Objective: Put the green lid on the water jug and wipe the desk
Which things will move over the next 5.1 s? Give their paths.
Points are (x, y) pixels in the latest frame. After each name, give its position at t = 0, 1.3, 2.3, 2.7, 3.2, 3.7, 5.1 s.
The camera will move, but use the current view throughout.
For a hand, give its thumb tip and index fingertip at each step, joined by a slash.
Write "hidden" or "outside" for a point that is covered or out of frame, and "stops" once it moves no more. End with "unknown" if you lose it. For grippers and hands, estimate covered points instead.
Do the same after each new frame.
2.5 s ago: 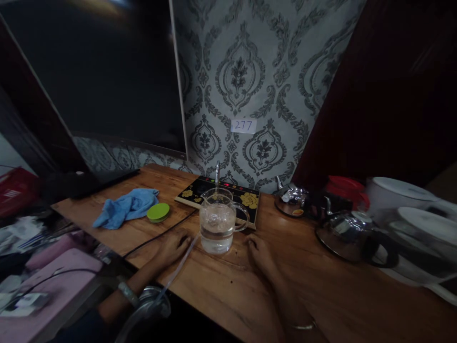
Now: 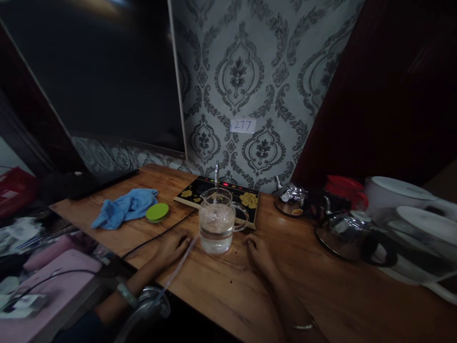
left hand: (189, 238)/(187, 244) (189, 238)/(188, 245) (197, 198)/(198, 207) (204, 205)/(200, 214) (204, 206)/(200, 216) (201, 203)/(199, 214) (197, 202)/(194, 212)
right hand: (249, 243)/(243, 245) (250, 242)/(243, 243) (251, 240)/(245, 241) (251, 239)/(245, 240) (252, 237)/(246, 236) (251, 240)/(246, 241) (251, 241)/(245, 241)

